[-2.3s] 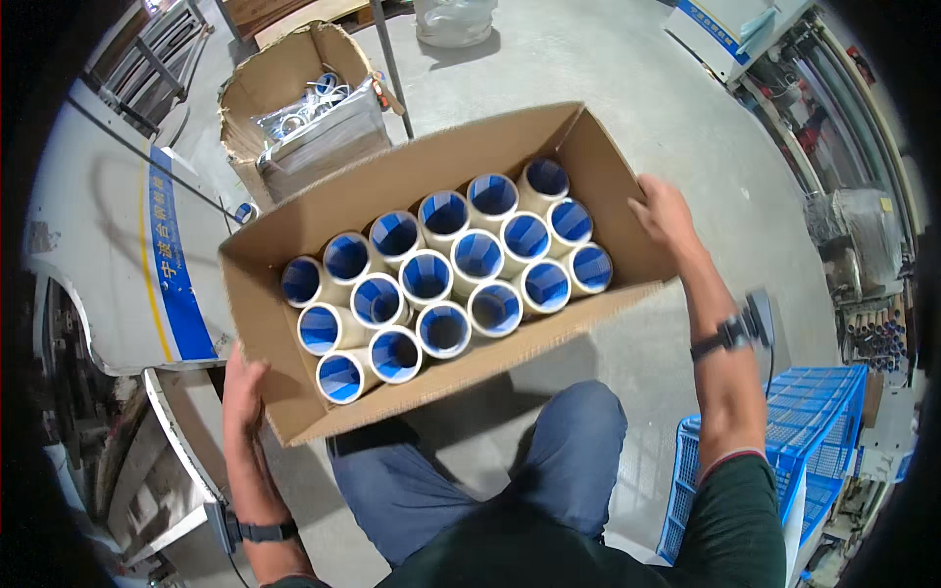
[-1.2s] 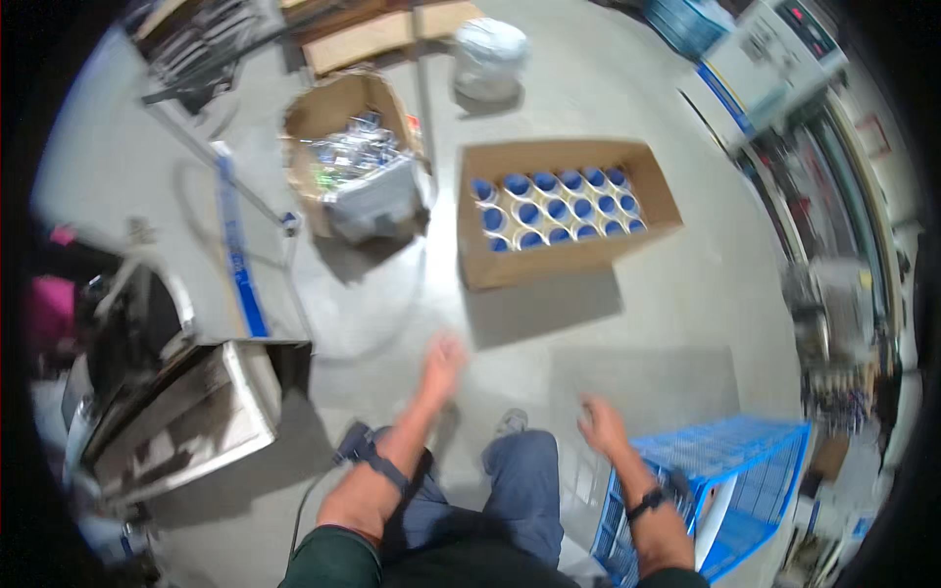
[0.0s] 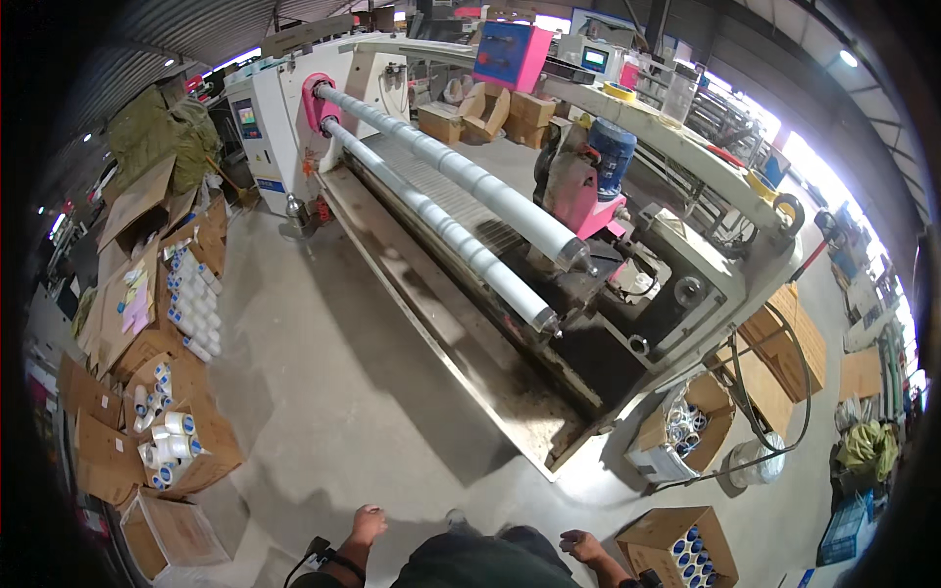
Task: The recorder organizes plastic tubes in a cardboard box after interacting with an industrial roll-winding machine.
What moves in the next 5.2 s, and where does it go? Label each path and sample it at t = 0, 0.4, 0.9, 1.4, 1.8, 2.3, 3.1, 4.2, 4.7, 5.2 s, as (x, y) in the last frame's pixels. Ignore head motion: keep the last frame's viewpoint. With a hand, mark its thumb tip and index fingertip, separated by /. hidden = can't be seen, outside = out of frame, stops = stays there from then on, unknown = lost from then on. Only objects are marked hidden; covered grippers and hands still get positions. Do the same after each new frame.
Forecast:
small brown cardboard core ring: hidden hidden (321, 89) (321, 89) (321, 89) (321, 89) (321, 89) (360, 111) (391, 129) (437, 158)
left hand: (383, 512)/(383, 510) (398, 477)/(395, 474) (347, 457)/(348, 460) (284, 353)/(285, 353) (274, 312)/(275, 315) (256, 269)/(257, 266) (315, 106)/(323, 111) (358, 108)/(367, 114) (354, 97)/(362, 97) (385, 117)/(397, 119)
right hand: (564, 543)/(564, 538) (553, 446)/(555, 431) (498, 215)/(503, 182) (429, 166)/(441, 148) (373, 132)/(384, 117) (359, 122)/(364, 106) (360, 121)/(371, 105) (331, 153)/(342, 142) (325, 268)/(339, 277) (337, 353)/(343, 367)

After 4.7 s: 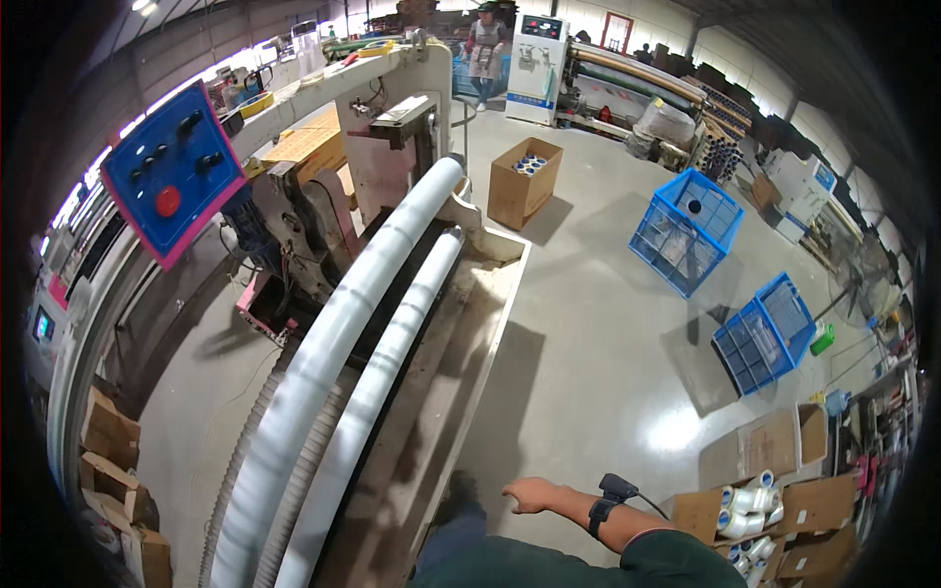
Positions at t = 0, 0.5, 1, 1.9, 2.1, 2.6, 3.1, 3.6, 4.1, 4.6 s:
small brown cardboard core ring: (237, 540) (297, 387) (380, 249) (462, 141) hidden hidden hidden hidden hidden hidden
left hand: outside (227, 542)/(214, 526) (378, 239)/(370, 240) (467, 146)/(466, 153) (497, 175)/(494, 181) (524, 239)/(523, 241) (537, 233)/(534, 236) (553, 231)/(549, 235) (559, 225)/(557, 227) (599, 203)/(595, 205)
right hand: (514, 512)/(505, 494) (571, 425)/(571, 421) (628, 336)/(626, 334) (640, 267)/(640, 271) (647, 289)/(647, 286) (671, 154)/(670, 152) (696, 91)/(699, 101) (706, 215)/(706, 218) (691, 282)/(683, 290) (703, 233)/(691, 242)

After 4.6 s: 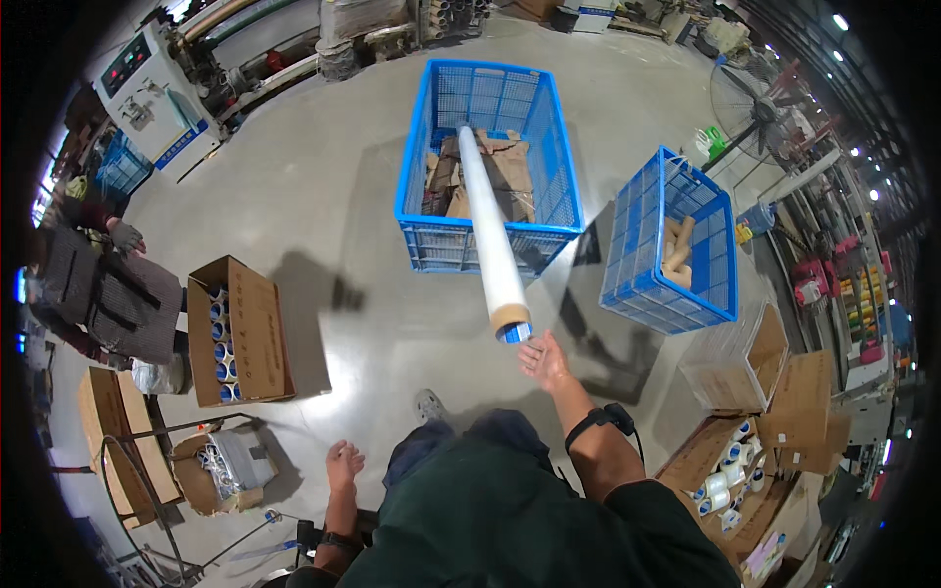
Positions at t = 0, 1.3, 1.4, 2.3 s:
long white film roll: (490, 228) (431, 190) (430, 189) (393, 241)
left hand: (350, 448)/(348, 445) (389, 244)/(374, 226) (383, 237)/(368, 218) (336, 369)/(326, 354)
right hand: (548, 331)/(529, 340) (439, 178)/(410, 200) (440, 164)/(411, 182) (420, 143)/(404, 164)

